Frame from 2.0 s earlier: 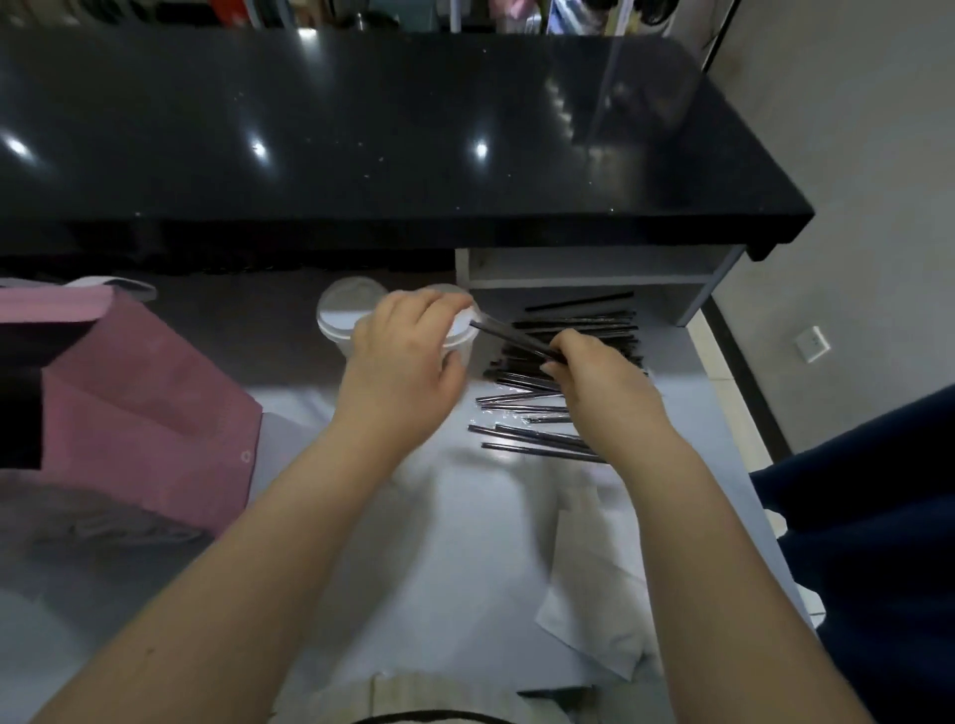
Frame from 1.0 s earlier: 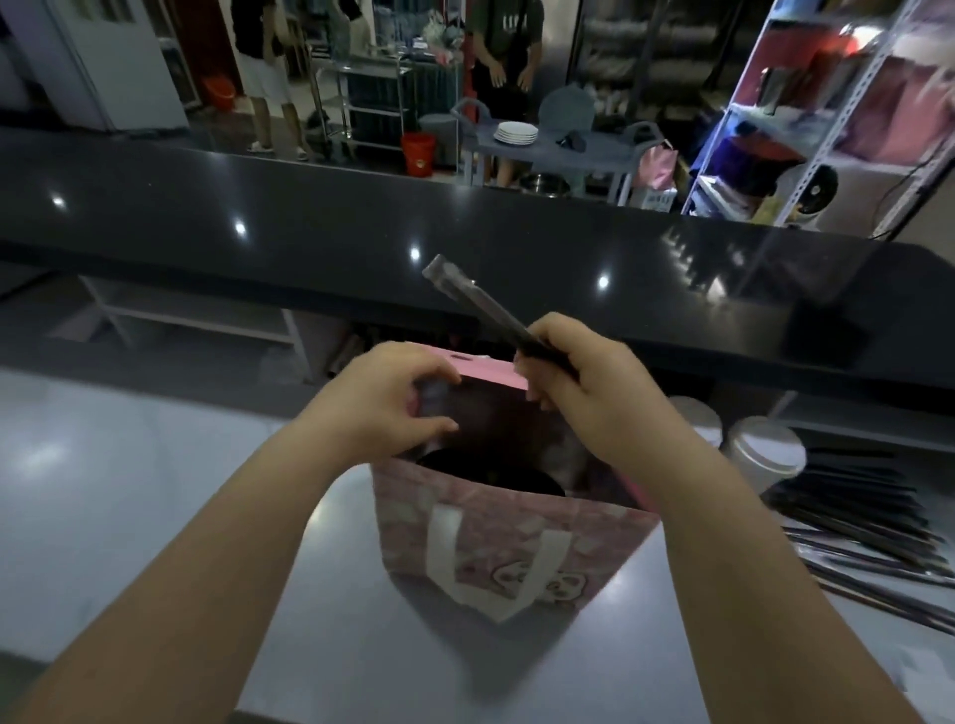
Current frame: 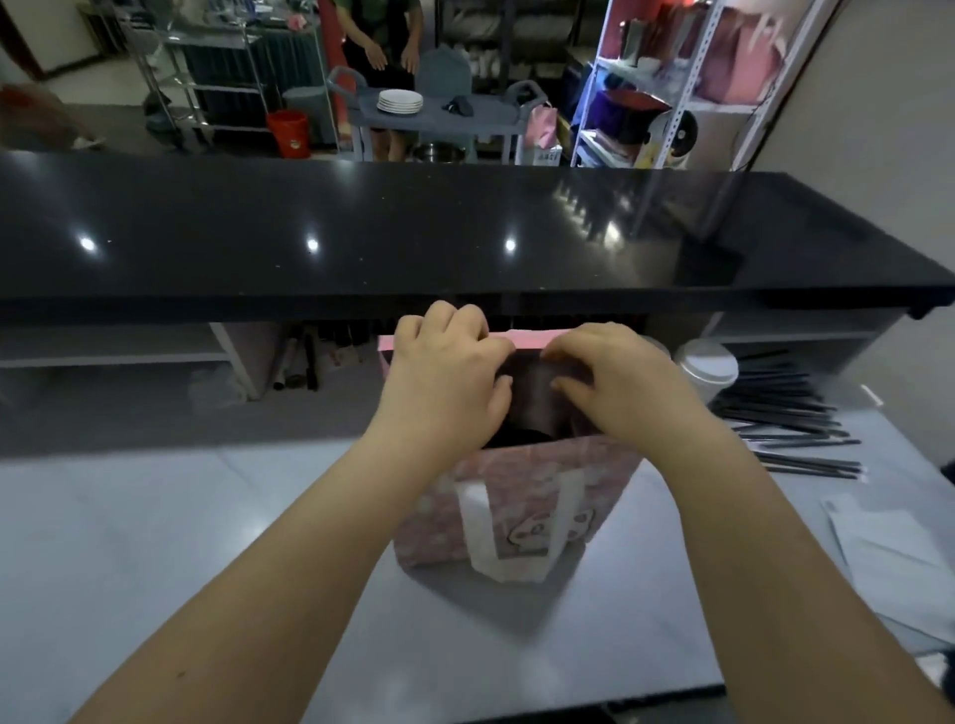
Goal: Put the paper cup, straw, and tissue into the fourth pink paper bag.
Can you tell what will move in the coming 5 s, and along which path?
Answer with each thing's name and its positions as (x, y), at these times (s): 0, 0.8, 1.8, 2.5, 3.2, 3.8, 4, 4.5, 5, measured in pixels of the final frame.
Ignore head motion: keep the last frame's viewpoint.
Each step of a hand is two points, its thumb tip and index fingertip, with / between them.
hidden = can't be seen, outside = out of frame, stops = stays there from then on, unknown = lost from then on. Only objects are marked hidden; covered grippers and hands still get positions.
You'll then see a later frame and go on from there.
white tissue: (892, 564) (892, 564) (888, 571) (912, 561) (918, 545) (867, 399) (797, 337) (501, 373) (479, 376)
left hand: (508, 373)/(504, 348) (848, 534)/(831, 497) (882, 567)/(848, 505) (875, 567)/(840, 512) (870, 537)/(838, 476) (750, 404)/(729, 352) (628, 382)/(611, 336) (459, 436)/(445, 333) (450, 434)/(428, 340)
right hand: (556, 377)/(542, 354) (945, 551)/(931, 523) (890, 567)/(884, 520) (922, 569)/(934, 562) (937, 541)/(942, 541) (866, 388)/(894, 374) (802, 328)/(839, 313) (530, 362)/(512, 351) (509, 389)/(494, 357)

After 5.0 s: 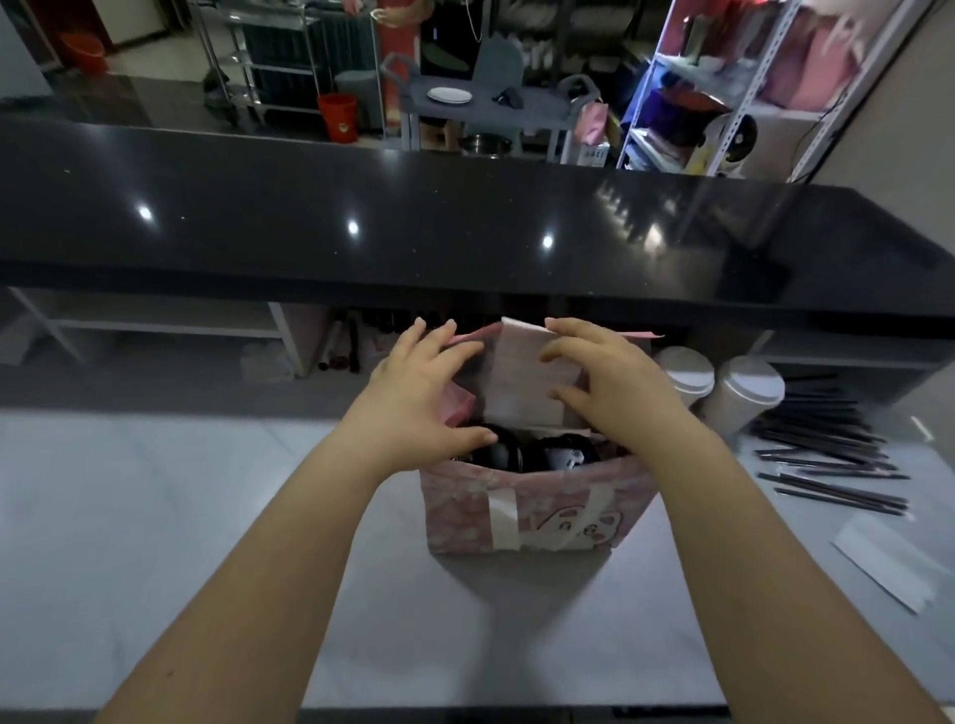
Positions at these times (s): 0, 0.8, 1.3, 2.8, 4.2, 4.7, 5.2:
white tissue: (525, 376) (546, 379) (568, 414) hidden hidden hidden hidden
left hand: (494, 431)/(479, 337) (525, 406)/(512, 324) (502, 361)/(510, 341) (465, 445)/(467, 428) (452, 392)/(461, 388) (484, 393)/(472, 379) (520, 397)/(536, 397)
right hand: (553, 392)/(542, 359) (593, 358)/(596, 356) (616, 407)/(617, 403) (622, 437)/(621, 428) (629, 390)/(620, 377) (610, 395)/(613, 368) (571, 404)/(562, 404)

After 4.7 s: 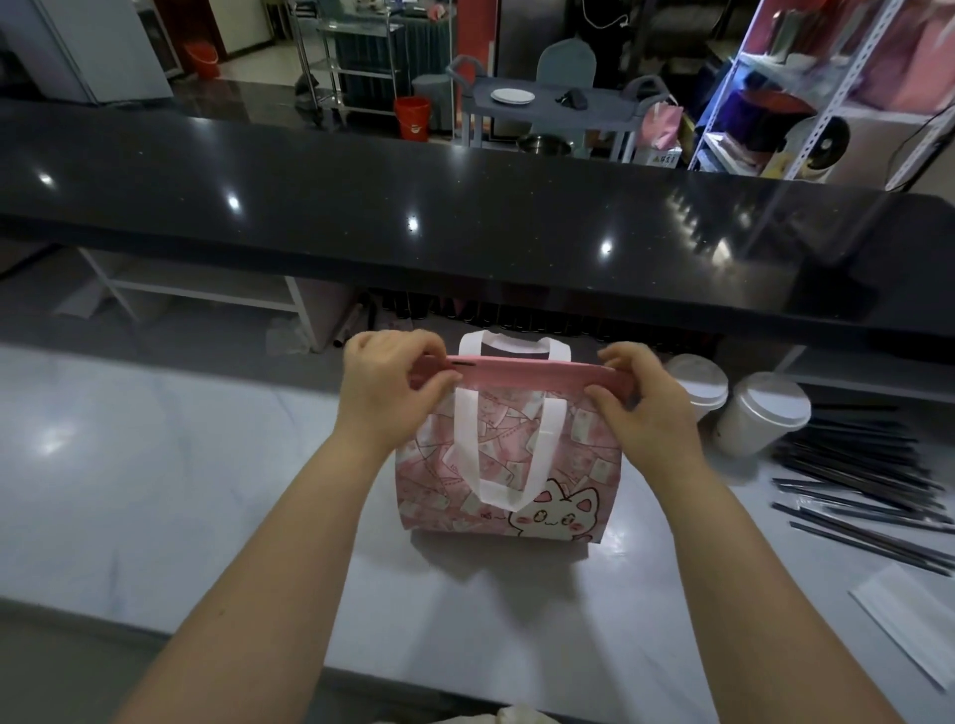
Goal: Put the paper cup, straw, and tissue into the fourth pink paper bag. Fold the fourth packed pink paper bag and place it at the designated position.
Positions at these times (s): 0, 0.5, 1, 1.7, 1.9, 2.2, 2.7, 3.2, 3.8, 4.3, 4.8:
pink cat-print paper bag: (509, 448) (511, 456) (498, 460) (492, 455) (495, 452) (492, 440) (393, 436) outside hidden hidden hidden
left hand: (454, 375)/(443, 359) (493, 384)/(509, 385) (455, 378)/(445, 385) (396, 393)/(392, 372) (402, 494)/(392, 469) (390, 489)/(389, 482) (297, 531)/(287, 530) outside unknown
right hand: (587, 391)/(590, 362) (546, 396)/(536, 395) (580, 391)/(574, 396) (594, 394)/(590, 380) (585, 484)/(594, 453) (574, 482)/(572, 472) (492, 474)/(488, 459) outside outside outside outside

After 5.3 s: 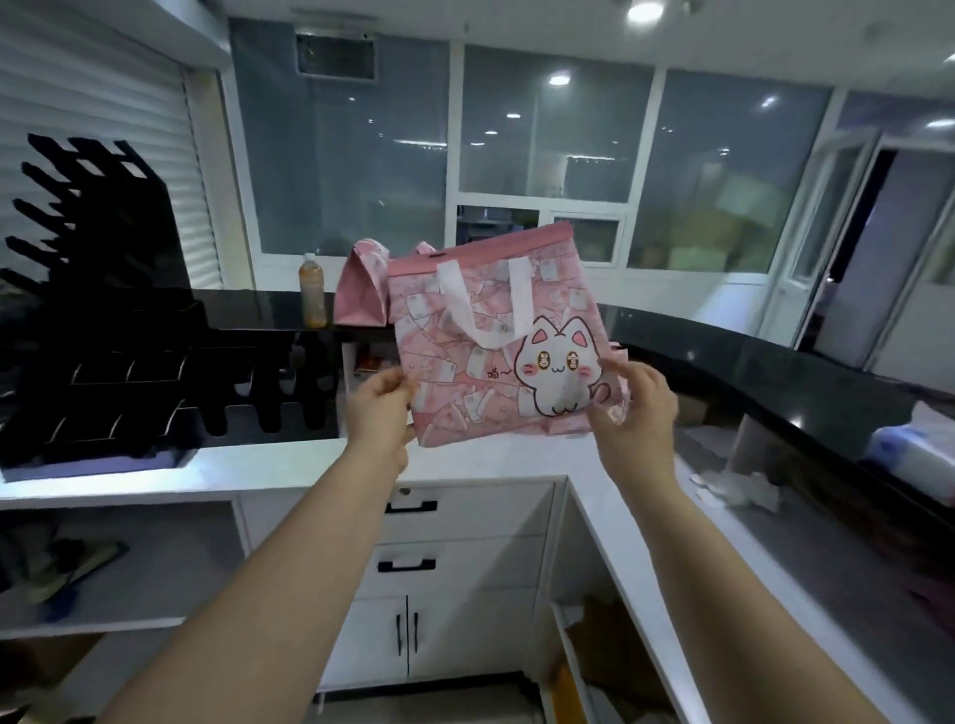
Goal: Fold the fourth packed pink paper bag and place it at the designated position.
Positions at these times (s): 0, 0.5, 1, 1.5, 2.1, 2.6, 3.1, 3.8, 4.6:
pink cat-print paper bag: (501, 337) (543, 262) (552, 261) (535, 281) (540, 285) (535, 287) (525, 286) (518, 272) hidden
left hand: (415, 378)/(412, 371) (516, 286)/(518, 286) (549, 278)/(551, 277) (539, 300)/(535, 294) (538, 296)/(525, 289) (519, 313)/(516, 309) (503, 317)/(502, 308) (527, 302)/(529, 289) (742, 390)/(783, 357)
right hand: (589, 406)/(597, 364) (524, 337)/(538, 301) (543, 308)/(558, 288) (553, 321)/(558, 305) (544, 295)/(556, 288) (545, 314)/(552, 306) (542, 318)/(543, 312) (553, 301)/(553, 290) (789, 418)/(829, 389)

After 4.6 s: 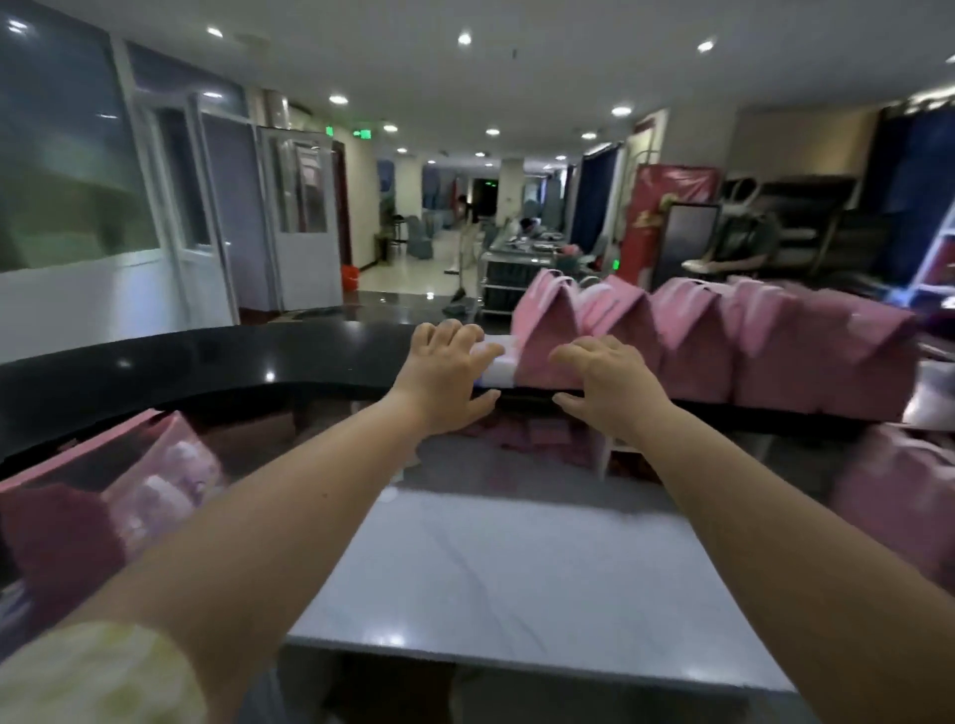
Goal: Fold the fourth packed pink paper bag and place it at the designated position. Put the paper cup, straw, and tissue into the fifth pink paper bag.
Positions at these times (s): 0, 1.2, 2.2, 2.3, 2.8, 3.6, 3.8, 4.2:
pink cat-print paper bag: (900, 505) (900, 505) (919, 526) (928, 526) outside outside outside outside
left hand: (497, 394)/(497, 345) outside outside outside outside outside outside outside
right hand: (555, 397)/(553, 357) outside outside/(948, 446) outside outside outside outside outside

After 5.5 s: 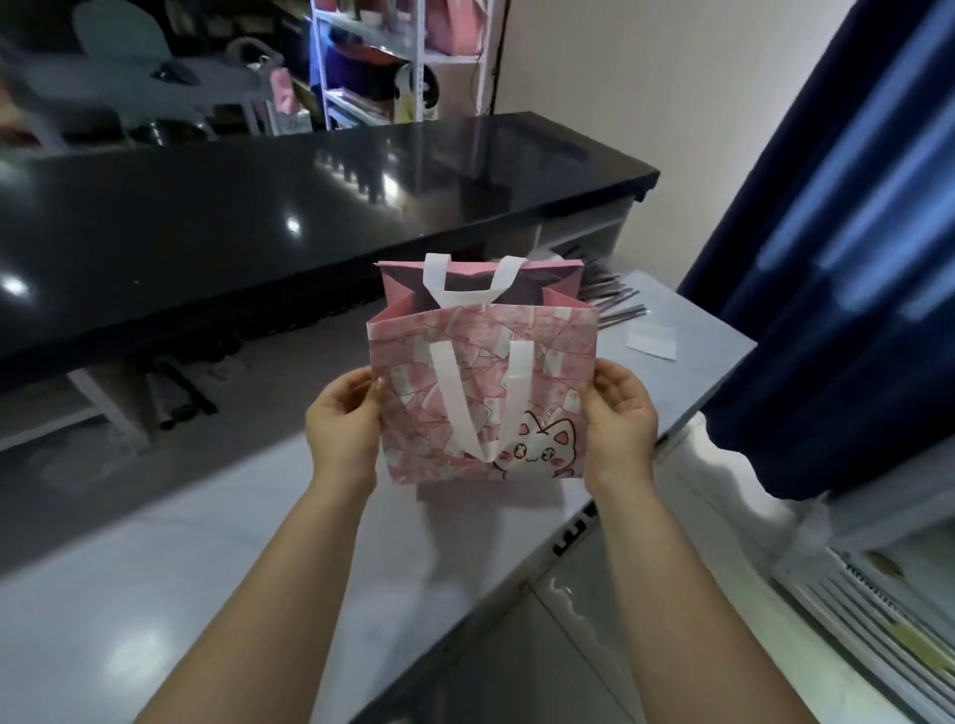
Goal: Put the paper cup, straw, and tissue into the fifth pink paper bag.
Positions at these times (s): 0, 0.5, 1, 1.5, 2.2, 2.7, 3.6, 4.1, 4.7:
pink cat-print paper bag: (482, 381) (449, 345) (457, 343) (457, 343) (457, 343) (443, 355) (442, 358) stops
white lidded paper cup: (501, 292) (501, 292) (501, 292) (494, 295) (528, 172) (478, 265) (394, 370) (395, 380) hidden
left hand: (381, 379)/(382, 369) (384, 378)/(376, 369) (502, 232)/(482, 211) (535, 258)/(525, 247) (423, 308)/(416, 284) (456, 363)/(396, 251) (443, 404)/(393, 281) (443, 393)/(381, 279) (435, 376)/(369, 273)
right hand: (574, 379)/(585, 367) (536, 299)/(521, 313) (524, 282)/(520, 261) (503, 303)/(481, 273) (543, 183)/(537, 104) (491, 286)/(467, 210) (401, 383)/(362, 313) (408, 409)/(364, 356) (399, 409)/(359, 372)

